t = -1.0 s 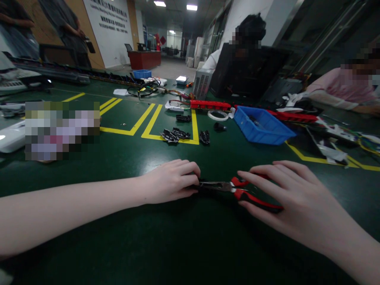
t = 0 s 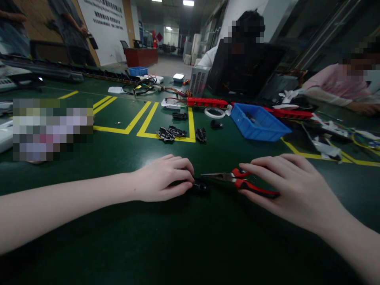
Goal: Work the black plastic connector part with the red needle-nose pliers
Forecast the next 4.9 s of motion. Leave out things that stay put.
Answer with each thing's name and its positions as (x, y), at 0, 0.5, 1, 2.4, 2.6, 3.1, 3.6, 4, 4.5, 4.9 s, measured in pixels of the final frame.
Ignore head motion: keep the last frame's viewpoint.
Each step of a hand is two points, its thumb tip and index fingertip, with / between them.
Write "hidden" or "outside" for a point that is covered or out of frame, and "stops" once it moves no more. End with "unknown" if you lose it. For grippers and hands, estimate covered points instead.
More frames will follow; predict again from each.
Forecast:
red-handled needle-nose pliers: (236, 179) (233, 187) (229, 183) (234, 178) (230, 180) (224, 184) (232, 181) (232, 185) (231, 188) (228, 187)
black plastic connector part: (199, 188) (197, 186) (198, 189) (196, 184) (196, 184) (194, 186) (194, 184) (190, 183) (186, 181) (185, 181)
left hand: (190, 184)/(193, 187) (186, 190)/(194, 188) (186, 191)/(193, 188) (194, 177)/(197, 179) (193, 178)/(195, 181) (189, 184)/(186, 188) (189, 179)/(186, 182) (191, 194)/(200, 181) (188, 190)/(193, 185) (188, 190)/(192, 183)
right hand: (248, 183)/(241, 168) (247, 192)/(236, 173) (240, 187)/(232, 172) (237, 187)/(231, 168) (234, 189)/(229, 169) (231, 192)/(227, 169) (236, 189)/(234, 171) (239, 194)/(233, 179) (237, 198)/(231, 182) (234, 197)/(229, 181)

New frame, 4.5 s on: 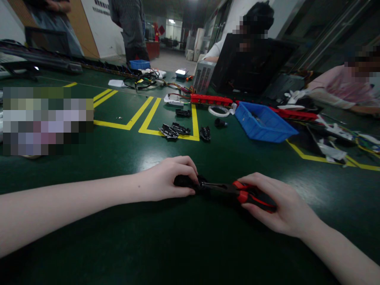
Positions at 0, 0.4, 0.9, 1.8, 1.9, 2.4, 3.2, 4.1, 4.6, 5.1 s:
right hand: (244, 201)/(238, 184) (241, 200)/(236, 183) (240, 199)/(235, 181) (239, 197)/(236, 182) (239, 197)/(235, 181) (238, 197)/(234, 181) (242, 195)/(239, 175) (238, 192)/(238, 168) (238, 195)/(237, 176) (239, 196)/(238, 179)

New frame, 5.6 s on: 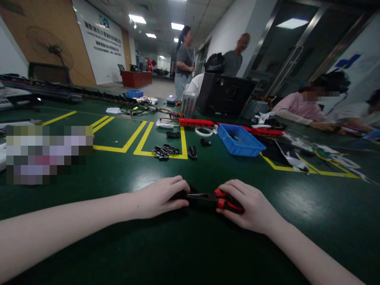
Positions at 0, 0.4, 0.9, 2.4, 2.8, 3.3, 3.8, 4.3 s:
left hand: (187, 202)/(189, 196) (185, 203)/(189, 197) (188, 199)/(190, 197) (188, 200)/(190, 198) (189, 200)/(190, 196) (189, 201)/(191, 198) (189, 202)/(190, 199) (190, 206)/(192, 206)
right hand: (219, 207)/(218, 190) (218, 208)/(217, 191) (219, 203)/(218, 186) (224, 203)/(219, 189) (222, 205)/(217, 192) (225, 203)/(219, 191) stops

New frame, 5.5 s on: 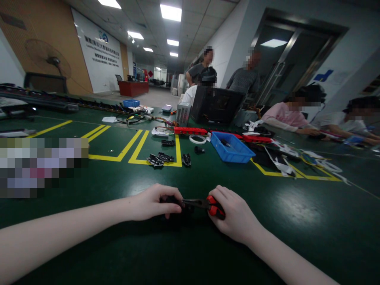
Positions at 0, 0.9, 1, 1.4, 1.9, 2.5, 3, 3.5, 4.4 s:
red-handled needle-nose pliers: (210, 204) (209, 208) (207, 209) (207, 211) (209, 212) (212, 211) (209, 206) (209, 203) (206, 207)
black plastic connector part: (178, 203) (176, 203) (176, 205) (176, 209) (177, 212) (175, 209) (173, 206) (172, 202) (173, 206)
left hand: (182, 210)/(183, 209) (182, 217)/(189, 199) (181, 220)/(192, 201) (182, 228)/(191, 205) (183, 232)/(193, 209) (183, 217)/(188, 203) (182, 220)/(186, 201) (183, 216)/(187, 197) (183, 219)/(186, 201)
right hand: (213, 209)/(209, 201) (213, 213)/(208, 203) (213, 213)/(207, 204) (213, 216)/(208, 208) (213, 213)/(204, 201) (203, 223)/(207, 200) (214, 199)/(208, 198) (214, 196)/(210, 195) (210, 197)/(206, 201)

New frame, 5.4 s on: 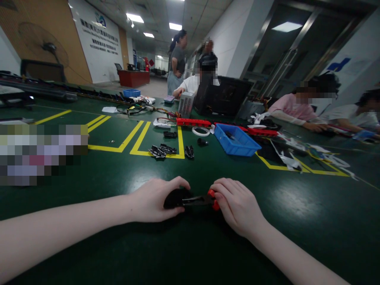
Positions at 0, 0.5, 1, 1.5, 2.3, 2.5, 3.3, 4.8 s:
black plastic connector part: (178, 199) (176, 203) (175, 203) (176, 203) (176, 202) (176, 202) (176, 204) (176, 206)
left hand: (182, 210)/(189, 191) (182, 215)/(187, 199) (181, 216)/(188, 201) (182, 215)/(189, 199) (183, 214)/(189, 199) (184, 212)/(188, 199) (183, 217)/(188, 201) (182, 222)/(189, 202)
right hand: (217, 191)/(211, 192) (216, 192)/(210, 194) (216, 192)/(213, 194) (216, 193)/(209, 191) (198, 211)/(209, 199) (201, 207)/(210, 202) stops

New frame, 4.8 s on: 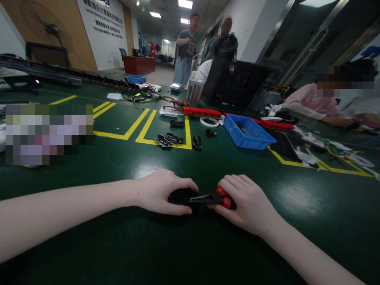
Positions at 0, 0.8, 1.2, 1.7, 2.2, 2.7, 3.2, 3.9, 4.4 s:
red-handled needle-nose pliers: (221, 198) (225, 198) (224, 200) (227, 197) (228, 198) (225, 201) (225, 201) (224, 191) (223, 186)
black plastic connector part: (183, 197) (184, 200) (183, 201) (185, 199) (185, 200) (185, 202) (185, 201) (185, 192) (188, 183)
left hand: (190, 213)/(197, 194) (191, 218)/(200, 199) (190, 219)/(202, 201) (190, 214)/(191, 205) (189, 216)/(190, 205) (188, 218)/(189, 210) (188, 218)/(189, 209) (190, 202)/(187, 197) (185, 187)/(189, 184)
right hand: (211, 201)/(220, 195) (214, 200)/(225, 195) (213, 203)/(223, 197) (216, 200)/(227, 195) (216, 202)/(227, 197) (214, 204)/(225, 199) (215, 204)/(225, 197) (216, 194)/(223, 185) (222, 196)/(221, 174)

